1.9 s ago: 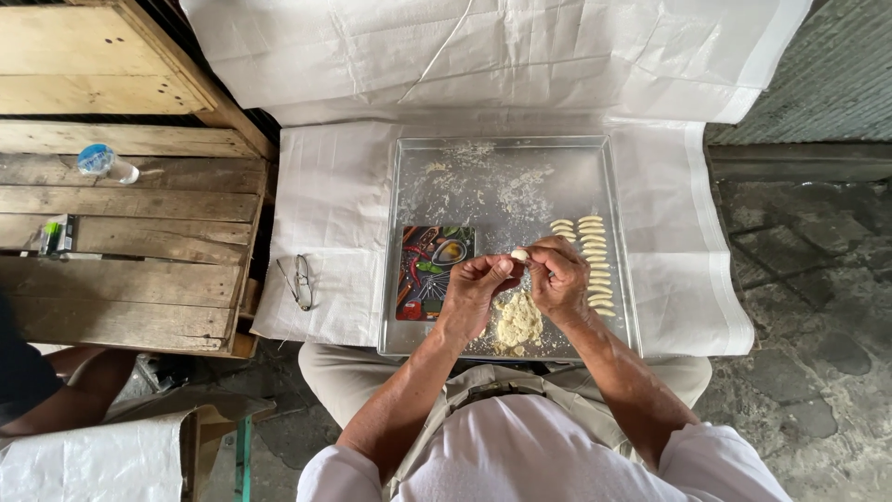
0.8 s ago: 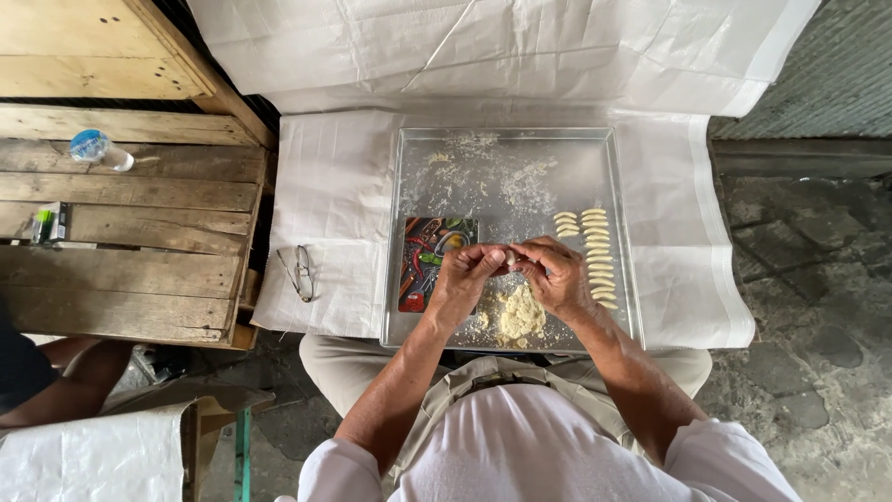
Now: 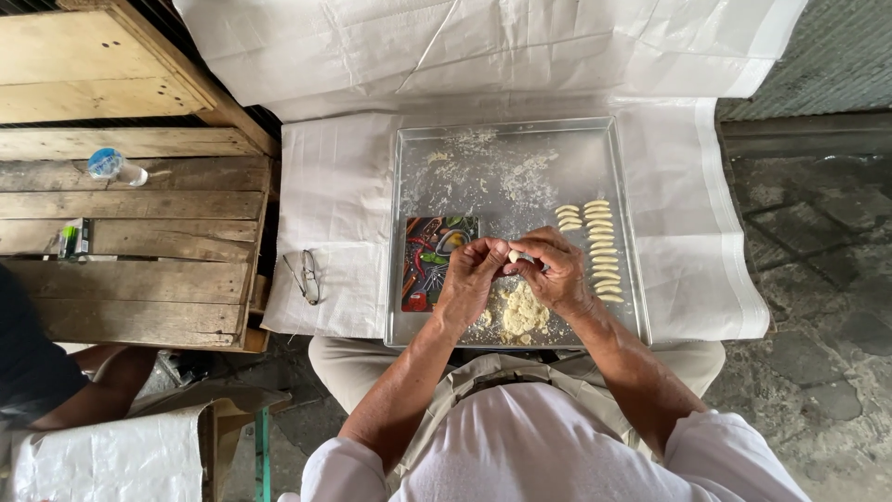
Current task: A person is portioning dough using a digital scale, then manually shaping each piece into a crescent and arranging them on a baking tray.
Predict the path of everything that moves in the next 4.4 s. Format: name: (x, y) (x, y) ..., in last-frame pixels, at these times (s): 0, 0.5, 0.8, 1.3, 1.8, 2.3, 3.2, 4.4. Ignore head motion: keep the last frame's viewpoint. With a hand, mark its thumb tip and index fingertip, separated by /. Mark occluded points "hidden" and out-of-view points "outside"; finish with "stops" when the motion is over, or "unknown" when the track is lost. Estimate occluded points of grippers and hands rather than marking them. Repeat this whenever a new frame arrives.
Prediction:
small dough piece: (513, 255) (516, 248) (514, 249) (510, 253) (513, 252) (532, 248) (513, 251) (513, 257)
left hand: (506, 243)/(512, 255) (507, 254)/(509, 242) (508, 254)/(513, 248) (503, 252)/(509, 249) (508, 250)/(514, 247) (531, 254)/(529, 240) (514, 262)/(507, 240) (509, 258)/(512, 250)
right hand: (504, 258)/(508, 244) (525, 246)/(513, 253) (522, 245)/(513, 248) (520, 247)/(512, 245) (517, 248)/(513, 247) (539, 245)/(538, 240) (524, 247)/(519, 242) (522, 257)/(520, 253)

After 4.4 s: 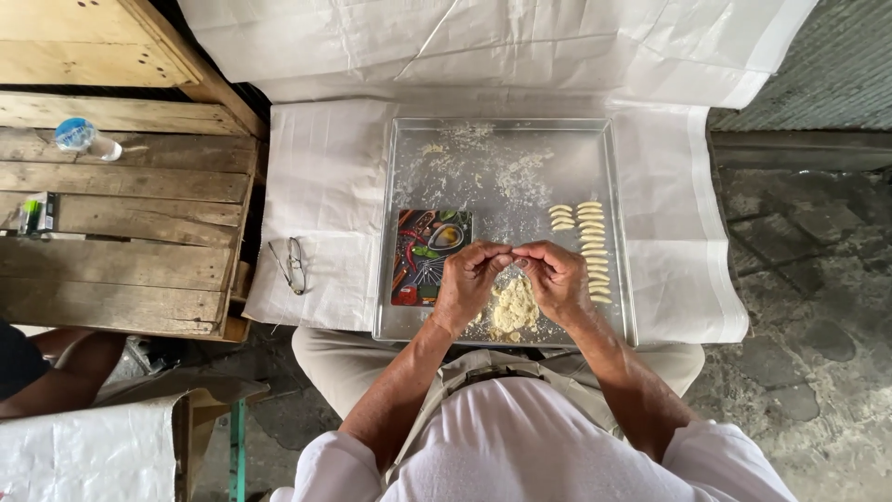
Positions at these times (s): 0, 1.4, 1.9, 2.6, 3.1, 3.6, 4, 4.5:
small dough piece: (511, 255) hidden hidden (476, 251) (496, 253) (543, 251) (569, 239) (568, 239)
left hand: (509, 256)/(512, 248) (445, 187)/(516, 148) (442, 225)/(462, 166) (420, 223)/(480, 184) (486, 242)/(499, 234) (478, 258)/(485, 255) (441, 269)/(447, 267) (438, 274)/(444, 272)
right hand: (519, 256)/(518, 251) (484, 227)/(481, 151) (468, 225)/(468, 159) (490, 251)/(488, 247) (503, 256)/(502, 254) (553, 252)/(552, 253) (573, 238)/(574, 235) (571, 237)/(573, 233)

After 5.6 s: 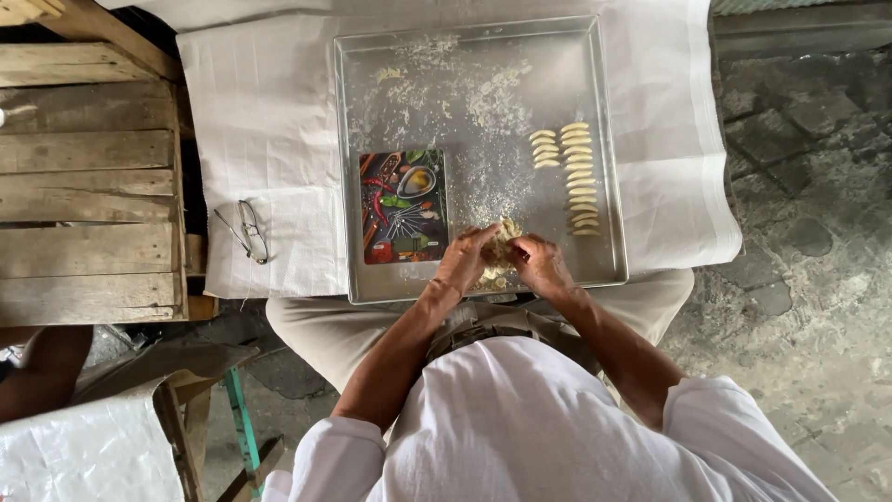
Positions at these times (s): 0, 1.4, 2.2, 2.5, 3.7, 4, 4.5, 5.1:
small dough piece: hidden (524, 246) (499, 243) (481, 242) (426, 204) (422, 206) (413, 209) (403, 213)
left hand: (491, 253)/(502, 224) (492, 254)/(499, 224) (494, 246)/(501, 233) (484, 244)/(484, 240) (431, 202)/(425, 201) (459, 252)/(455, 251) (409, 193)/(409, 194) (356, 198)/(351, 188)
right hand: (504, 253)/(504, 246) (523, 245)/(522, 237) (495, 243)/(494, 242) (487, 241)/(480, 252) (509, 242)/(510, 245) (515, 247)/(515, 246) (503, 253)/(500, 253) (501, 262)/(501, 262)

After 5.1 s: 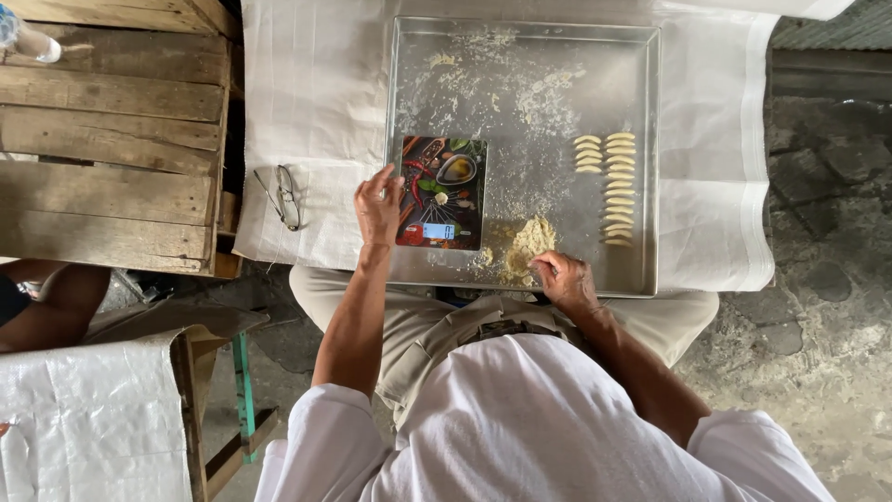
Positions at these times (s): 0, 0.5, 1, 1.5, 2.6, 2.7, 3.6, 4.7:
small dough piece: (442, 198) (442, 198) (442, 198) (443, 199) (476, 213) (486, 223) (525, 265) (520, 247)
left hand: (398, 178)/(393, 167) (386, 182)/(388, 174) (391, 184)/(394, 177) (453, 204)/(445, 188) (481, 221)/(473, 195) (486, 228)/(489, 219) (533, 265)/(538, 260) (511, 239)/(512, 249)
right hand: (533, 260)/(532, 260) (549, 251)/(553, 240) (545, 246)/(545, 246) (558, 242)/(554, 238) (515, 273)/(501, 275) (516, 239)/(503, 230) (523, 261)/(521, 265) (519, 242)/(515, 235)

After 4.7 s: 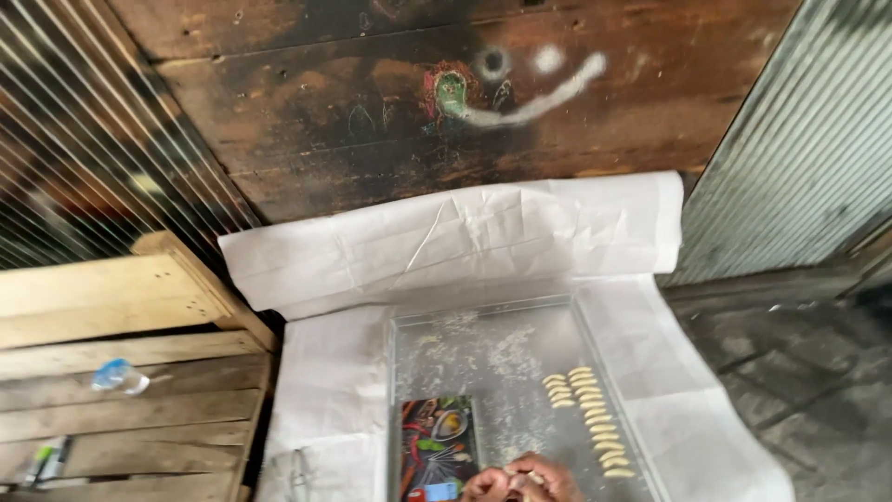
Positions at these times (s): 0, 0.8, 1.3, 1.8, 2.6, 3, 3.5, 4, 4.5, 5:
small dough piece: (513, 481) (513, 456) (517, 456) (508, 446) (520, 441) (507, 443) (504, 449) (515, 456) stops
left hand: (507, 477)/(512, 489) (504, 447)/(514, 453) (509, 446)/(523, 458) (503, 441)/(512, 450) (512, 440)/(514, 451) (508, 437)/(499, 431) (503, 441)/(511, 448) (508, 444)/(511, 444) (513, 447)/(523, 453) (505, 446)/(511, 461)
right hand: (512, 476)/(507, 470) (510, 457)/(505, 453) (517, 458)/(509, 447) (518, 453)/(507, 442) (525, 443)/(513, 445) (514, 445)/(499, 443) (508, 451)/(511, 461) (518, 458)/(513, 449) (520, 457)/(523, 460) (516, 451)/(515, 452)

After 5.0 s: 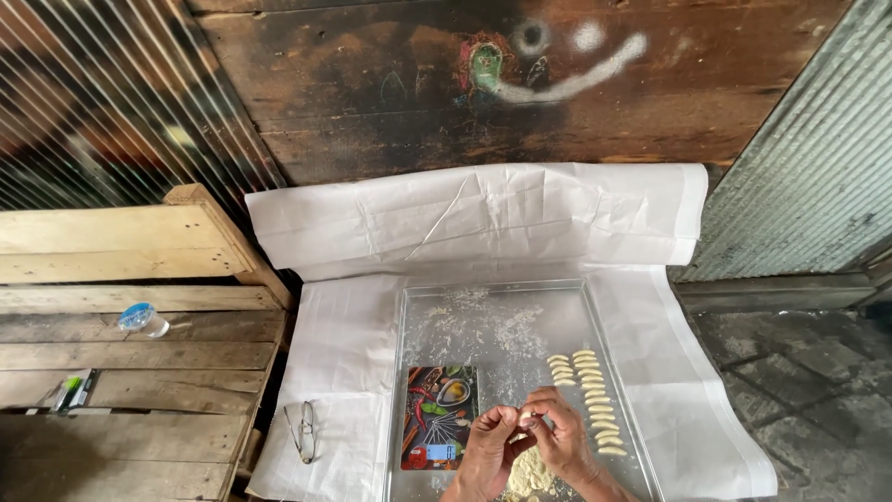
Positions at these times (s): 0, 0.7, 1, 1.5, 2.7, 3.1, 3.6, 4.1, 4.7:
left hand: (513, 411)/(517, 425) (517, 401)/(526, 416) (520, 398)/(520, 408) (527, 410)/(533, 390) (511, 411)/(521, 422) stops
right hand: (523, 417)/(522, 418) (527, 410)/(518, 403) (532, 403)/(524, 390) (531, 413)/(522, 410) (518, 414)/(527, 416) (527, 412)/(524, 414) (530, 417)/(529, 413) (524, 414)/(522, 422) (529, 408)/(531, 406)

